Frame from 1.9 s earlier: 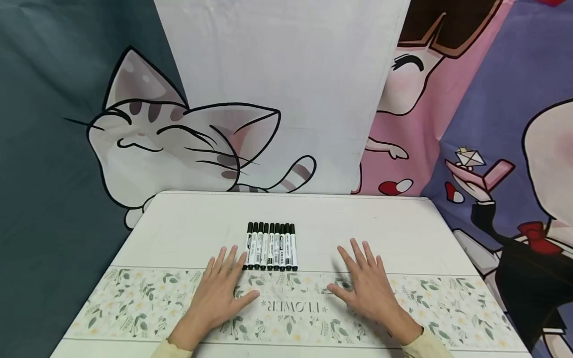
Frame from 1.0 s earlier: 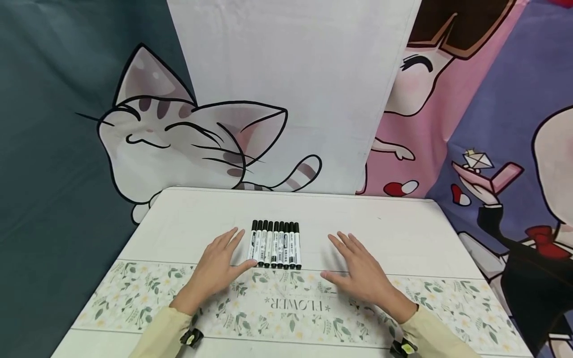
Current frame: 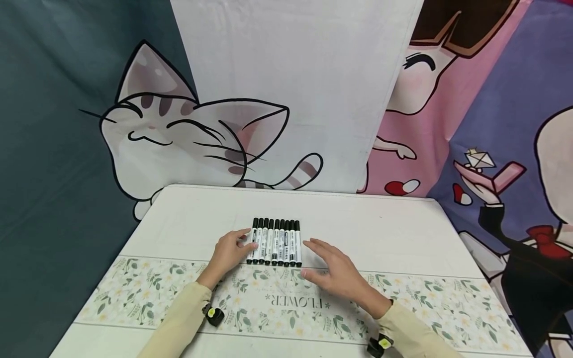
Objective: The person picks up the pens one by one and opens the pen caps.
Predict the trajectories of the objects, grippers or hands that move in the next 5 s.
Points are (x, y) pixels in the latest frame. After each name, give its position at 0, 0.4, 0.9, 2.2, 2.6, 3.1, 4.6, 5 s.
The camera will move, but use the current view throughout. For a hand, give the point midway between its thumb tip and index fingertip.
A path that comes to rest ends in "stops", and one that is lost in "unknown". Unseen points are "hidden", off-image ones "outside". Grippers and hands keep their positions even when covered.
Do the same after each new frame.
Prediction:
white marker pen: (252, 243) (252, 243) (250, 242) (244, 228) (256, 238) (267, 246) (268, 250) (269, 254)
black marker cap: (256, 223) (256, 223) (254, 222) (260, 211) (277, 225) (291, 239) (295, 243) (297, 245)
left hand: (252, 238) (251, 240) (248, 241) (242, 233) (252, 241) (263, 251) (272, 256) (273, 258)
right hand: (302, 257) (301, 262) (301, 255) (303, 235) (302, 227) (292, 237) (292, 247) (293, 249)

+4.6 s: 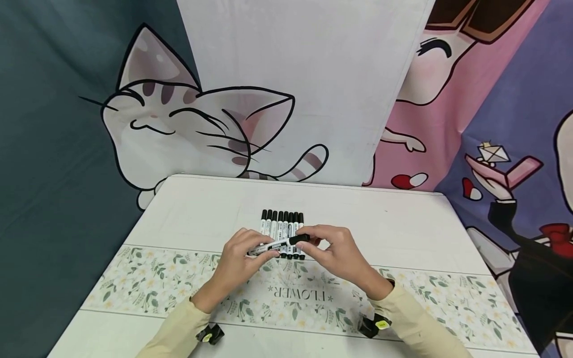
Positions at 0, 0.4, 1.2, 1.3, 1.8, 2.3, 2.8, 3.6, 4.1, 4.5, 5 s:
white marker pen: (272, 246) (273, 249) (268, 249) (266, 248) (255, 236) (232, 215) (211, 213) (203, 221) stops
black marker cap: (300, 239) (301, 241) (306, 239) (308, 237) (318, 229) (330, 225) (344, 219) (359, 216) (366, 212) (376, 206) (387, 202)
left hand: (275, 251) (276, 252) (274, 252) (272, 251) (258, 241) (234, 222) (212, 215) (200, 223) (200, 224) (200, 224) (201, 213)
right hand: (296, 242) (297, 244) (304, 242) (305, 240) (316, 232) (329, 227) (343, 222) (360, 218) (366, 213) (377, 208) (388, 205)

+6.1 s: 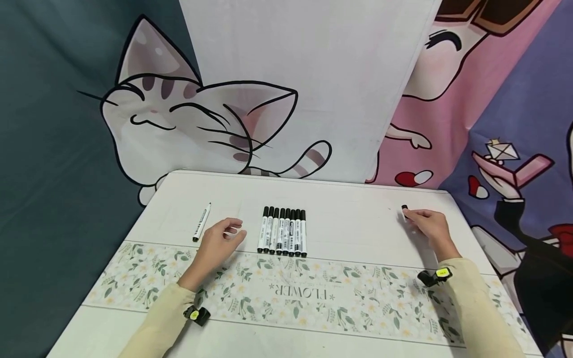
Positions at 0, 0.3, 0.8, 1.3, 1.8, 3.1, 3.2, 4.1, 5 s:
black marker cap: (405, 210) (404, 212) (403, 216) (399, 220) stops
white marker pen: (263, 232) (263, 232) (263, 232) (263, 232) (263, 232) (262, 231) (262, 230) (263, 222) (278, 239)
black marker cap: (266, 211) (266, 211) (266, 211) (266, 211) (266, 211) (264, 212) (264, 211) (276, 204) (301, 227)
left hand: (242, 229) (244, 231) (246, 233) (250, 229) (256, 225) (260, 231) (259, 230) (259, 226) (278, 242)
right hand: (406, 213) (406, 217) (404, 220) (404, 220) (405, 208) (335, 218) (332, 219) (320, 220) (307, 226)

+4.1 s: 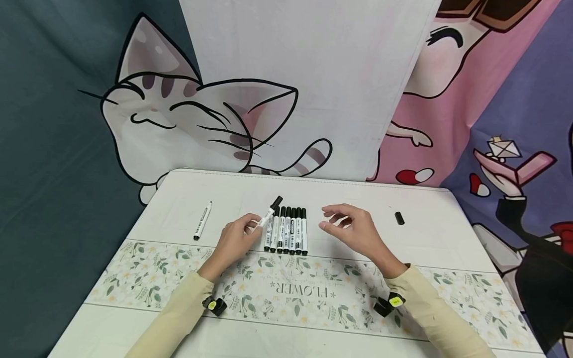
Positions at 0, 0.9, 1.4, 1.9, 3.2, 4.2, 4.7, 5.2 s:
white marker pen: (263, 221) (279, 237) (284, 241) (284, 242) (287, 246) (287, 246) (274, 240) (254, 222)
black marker cap: (277, 203) (301, 225) (306, 231) (307, 228) (309, 235) (311, 238) (325, 227) (333, 224)
left hand: (260, 225) (278, 240) (284, 245) (290, 245) (291, 249) (289, 249) (277, 243) (255, 227)
right hand: (321, 218) (307, 224) (302, 234) (301, 231) (304, 240) (307, 240) (322, 230) (332, 227)

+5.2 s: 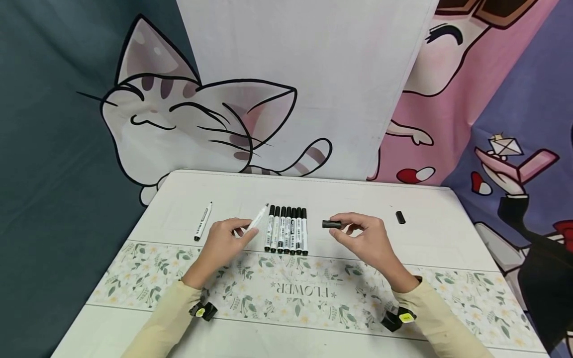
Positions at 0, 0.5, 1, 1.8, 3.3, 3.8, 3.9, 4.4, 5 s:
white marker pen: (254, 223) (234, 213) (220, 213) (200, 213) (196, 220) stops
black marker cap: (332, 224) (338, 219) (344, 219) (353, 221) (389, 207) (403, 200) (405, 199) (410, 201) (407, 213)
left hand: (255, 227) (233, 217) (219, 216) (198, 215) (194, 219) (189, 212) (192, 211) (215, 214) (232, 223)
right hand: (332, 227) (338, 223) (347, 223) (355, 225) (393, 212) (408, 203) (411, 202) (414, 205) (412, 216)

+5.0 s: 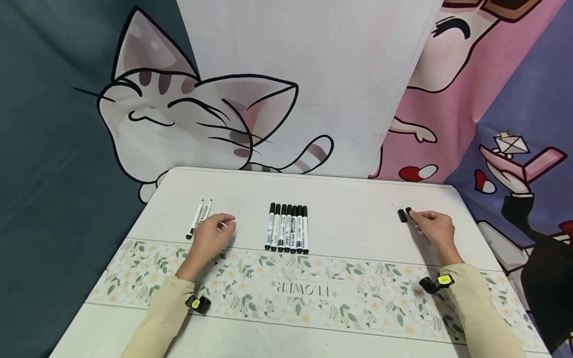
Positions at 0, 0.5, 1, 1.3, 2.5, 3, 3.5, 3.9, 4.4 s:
white marker pen with black cap: (270, 227) (270, 227) (270, 227) (270, 227) (270, 227) (267, 221) (272, 216) (279, 218) (290, 232)
left hand: (232, 222) (244, 225) (255, 223) (262, 223) (269, 230) (261, 229) (266, 224) (273, 226) (281, 239)
right hand: (414, 215) (414, 216) (419, 214) (416, 205) (359, 206) (343, 207) (334, 210) (328, 211) (313, 217)

